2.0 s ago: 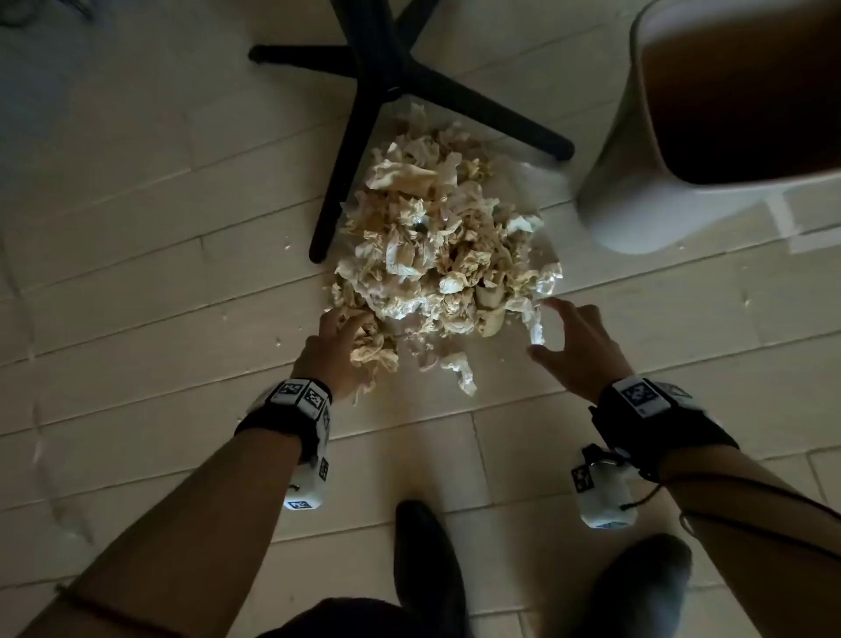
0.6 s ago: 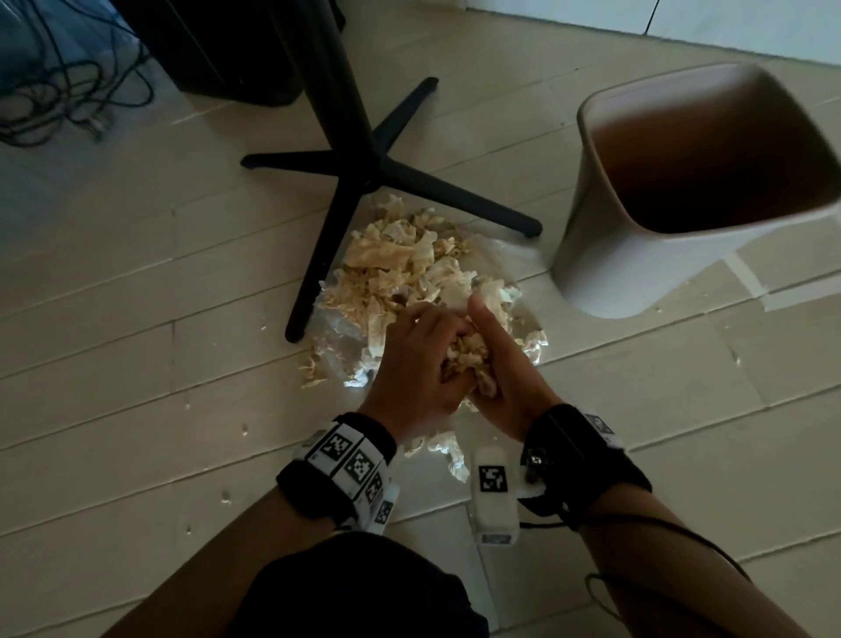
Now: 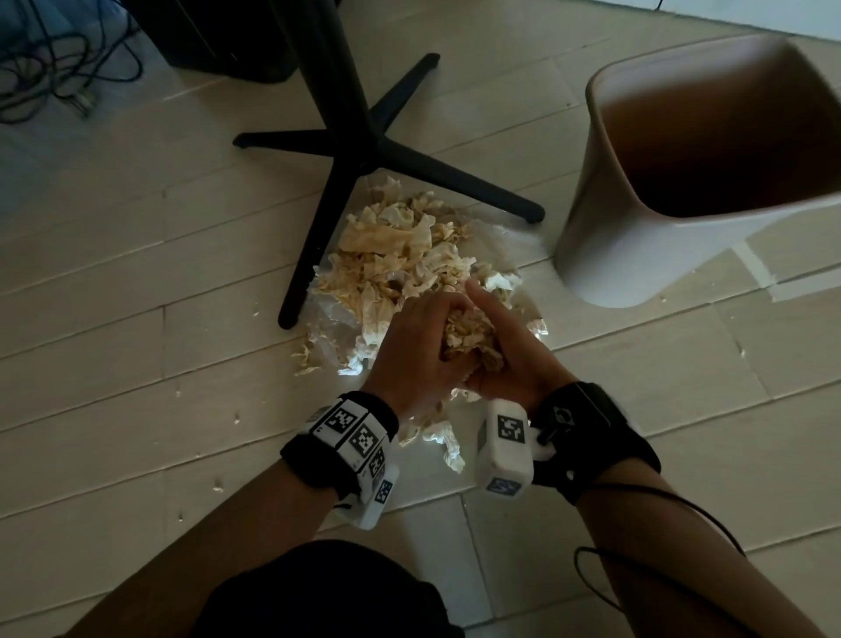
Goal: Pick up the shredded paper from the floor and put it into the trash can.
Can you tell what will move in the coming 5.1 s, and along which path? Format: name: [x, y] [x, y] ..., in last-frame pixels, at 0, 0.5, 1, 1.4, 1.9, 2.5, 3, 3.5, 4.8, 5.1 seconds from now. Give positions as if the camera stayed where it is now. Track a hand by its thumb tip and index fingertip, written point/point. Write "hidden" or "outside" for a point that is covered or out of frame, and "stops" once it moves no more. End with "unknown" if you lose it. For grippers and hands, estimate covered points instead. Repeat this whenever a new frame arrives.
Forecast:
wad of shredded paper: [469, 334] [524, 348] [511, 381] [517, 384] [528, 369] [562, 339] [576, 346] [560, 333] [595, 289] [578, 293]
left hand: [479, 354]/[466, 306] [431, 424]/[410, 385] [441, 450]/[445, 435] [454, 404]/[474, 402] [505, 358]/[514, 339] [533, 402]/[523, 339] [556, 388]/[533, 296] [545, 348]/[544, 324] [570, 311]/[562, 294] [564, 315]/[534, 263]
right hand: [463, 290]/[426, 314] [513, 320]/[511, 315] [500, 398]/[505, 357] [506, 389]/[510, 396] [502, 356]/[495, 338] [561, 316]/[560, 312] [572, 319]/[561, 320] [550, 299]/[542, 304] [574, 258]/[566, 262] [571, 261]/[555, 264]

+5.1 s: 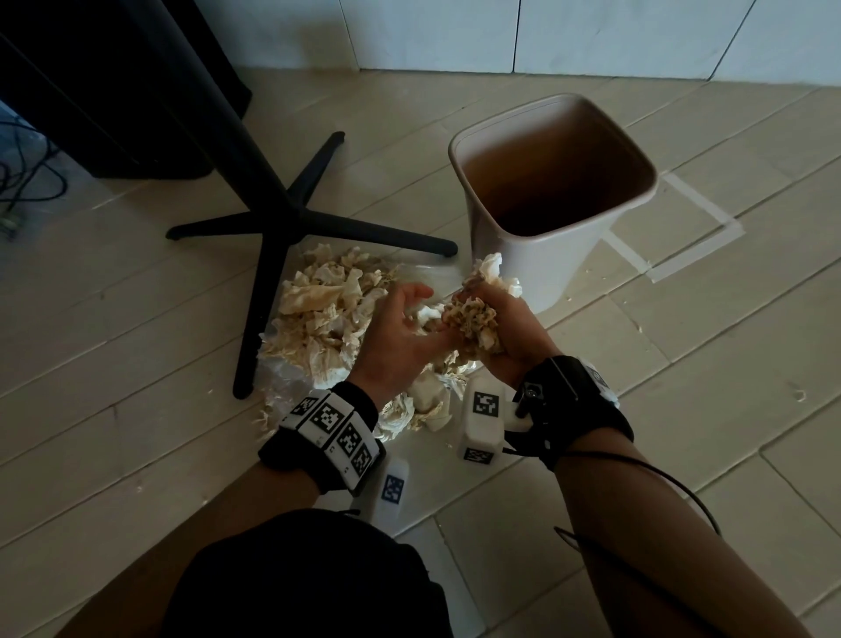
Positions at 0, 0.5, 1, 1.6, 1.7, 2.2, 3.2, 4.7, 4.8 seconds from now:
wad of shredded paper: [478, 309] [470, 290] [514, 178] hidden hidden hidden hidden hidden hidden
left hand: [466, 330]/[434, 293] [455, 303]/[454, 285] [401, 311]/[394, 287] [373, 389]/[385, 326] [372, 388]/[395, 324] [369, 377]/[377, 354] [352, 376]/[349, 349] [377, 366]/[370, 350] [363, 360]/[367, 334]
right hand: [464, 285]/[457, 290] [451, 256]/[445, 267] [483, 189]/[487, 171] [493, 184]/[520, 156] [490, 181]/[517, 150] [406, 242]/[396, 236] [414, 399]/[409, 353] [430, 388]/[437, 384] [419, 372]/[433, 376]

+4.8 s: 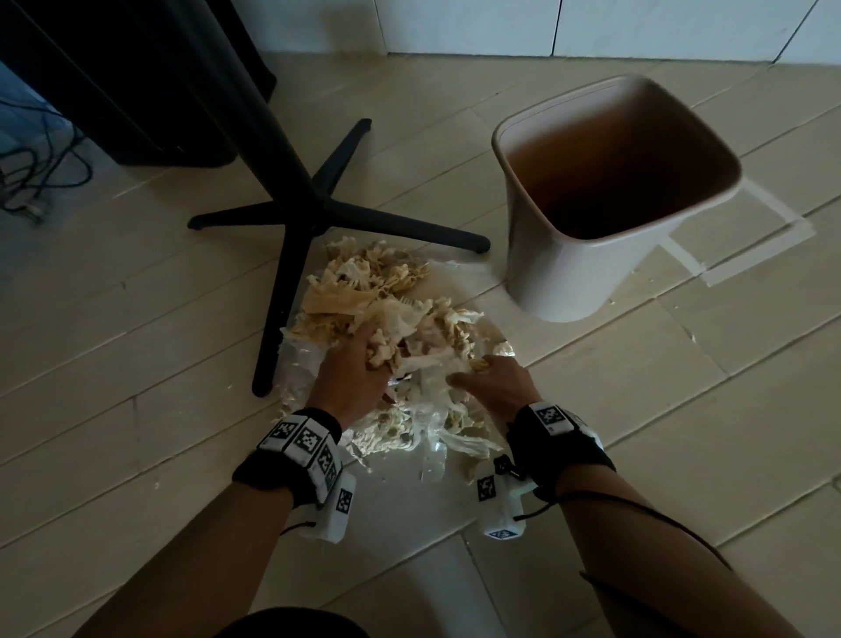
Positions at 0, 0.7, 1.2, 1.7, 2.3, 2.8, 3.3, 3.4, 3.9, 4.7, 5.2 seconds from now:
long clump of shredded paper: [392, 339] [376, 331] [414, 235] [639, 30] outside [616, 203] hidden hidden hidden hidden hidden
brown paper scraps: [480, 368] [491, 302] [554, 211] [719, 42] [753, 43] hidden hidden hidden hidden hidden hidden
left hand: [390, 364]/[395, 336] [379, 343]/[373, 330] [401, 203]/[428, 194] outside outside [649, 111]/[642, 161] [535, 236]/[545, 201] [542, 210]/[549, 196] [596, 190]/[601, 174] [394, 397]/[399, 334] [391, 442]/[405, 396]
right hand: [450, 379]/[466, 384] [466, 303]/[468, 301] [558, 132]/[558, 149] outside outside [639, 135]/[619, 127] [596, 158]/[570, 164] [602, 159]/[575, 155] [642, 160]/[606, 162] [408, 366]/[398, 320] [436, 440]/[412, 391]

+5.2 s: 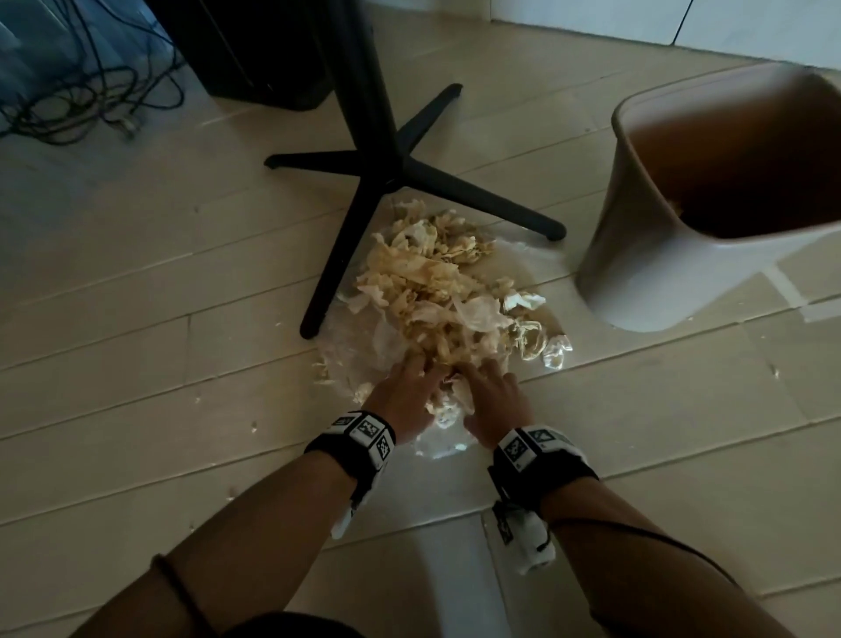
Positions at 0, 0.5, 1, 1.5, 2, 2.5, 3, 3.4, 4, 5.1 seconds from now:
shredded paper with clear plastic: [453, 349] [465, 343] [478, 302] [494, 307] [501, 318] [508, 321] [541, 313] [551, 314] [637, 214] [744, 169]
left hand: [427, 409]/[450, 367] [466, 376]/[457, 332] [489, 323]/[479, 286] [526, 331]/[516, 289] [526, 347]/[499, 271] [528, 327]/[513, 300] [561, 354]/[561, 287] [561, 357]/[556, 299] [535, 353]/[510, 267] [444, 428]/[472, 419]
right hand: [472, 417]/[458, 363] [472, 363]/[457, 348] [495, 311]/[494, 282] [503, 272]/[477, 286] [508, 294]/[494, 297] [506, 287]/[489, 291] [542, 296]/[526, 294] [549, 297]/[540, 288] [630, 198]/[622, 185] [661, 126]/[703, 75]

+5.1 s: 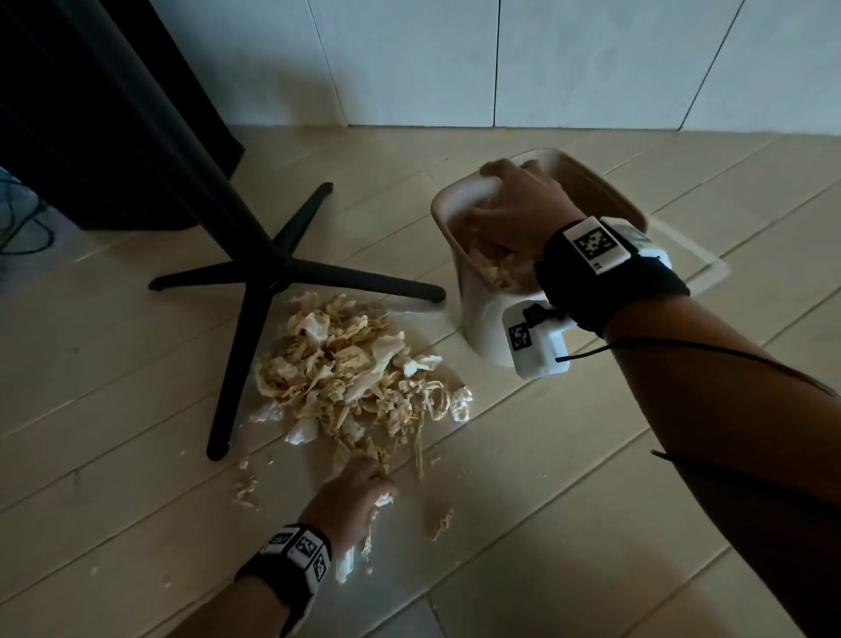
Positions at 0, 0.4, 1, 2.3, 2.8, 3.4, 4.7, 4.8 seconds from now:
shredded paper with plastic fork: hidden hidden hidden [396, 432] [403, 436] [418, 296] [524, 230] [526, 242]
small bunch of shredded paper: hidden hidden hidden [429, 427] [431, 396] [499, 184] [553, 214] hidden
left hand: [372, 515]/[397, 496] [381, 389]/[403, 376] [381, 381]/[368, 352] [410, 441]/[384, 431] [396, 455]/[392, 423] [404, 296]/[412, 310] [562, 257]/[543, 244] [545, 233]/[541, 219]
right hand: [458, 217]/[481, 173] [424, 218]/[421, 195] [384, 326]/[369, 306] [430, 446]/[437, 432] [423, 406]/[416, 385] [494, 212]/[496, 186] [558, 233]/[558, 231] [556, 211]/[552, 204]

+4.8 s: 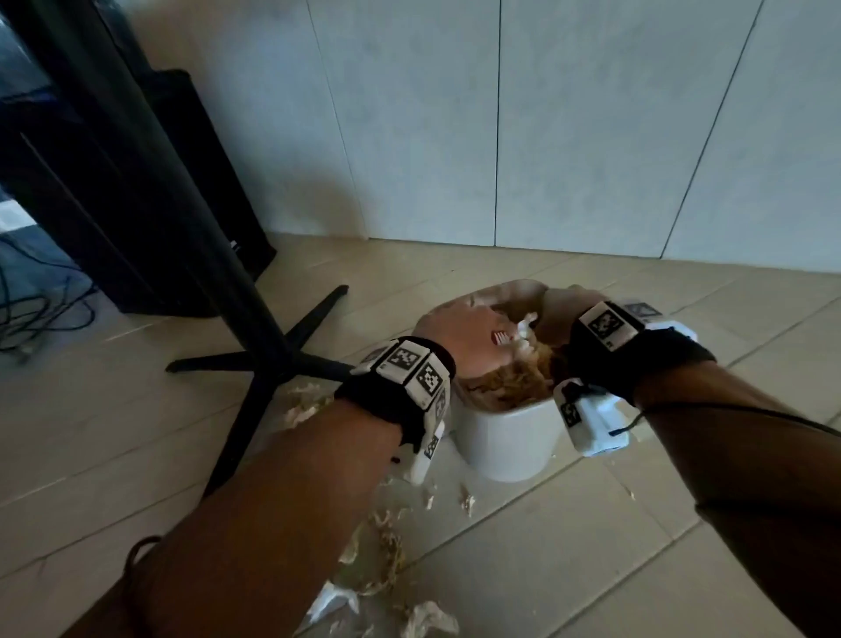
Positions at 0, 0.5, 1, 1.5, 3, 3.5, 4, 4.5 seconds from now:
tan wad of shredded paper: hidden hidden hidden hidden [374, 448] [402, 477] [401, 494] [424, 488]
loose paper shreds: [306, 405] [306, 405] [306, 405] [303, 417] [235, 516] [268, 532] [275, 546] [276, 560]
left hand: [520, 354]/[520, 339] [334, 382]/[338, 391] [334, 421]/[320, 388] [351, 430]/[332, 381] [350, 445]/[367, 443] [323, 562]/[320, 484] [325, 540]/[323, 517] [339, 521]/[329, 540]
right hand: [534, 333]/[532, 326] [357, 362]/[356, 362] [363, 441]/[373, 411] [372, 452]/[383, 401] [355, 463]/[369, 448] [387, 492]/[395, 486] [384, 508]/[392, 512] [414, 507]/[411, 522]

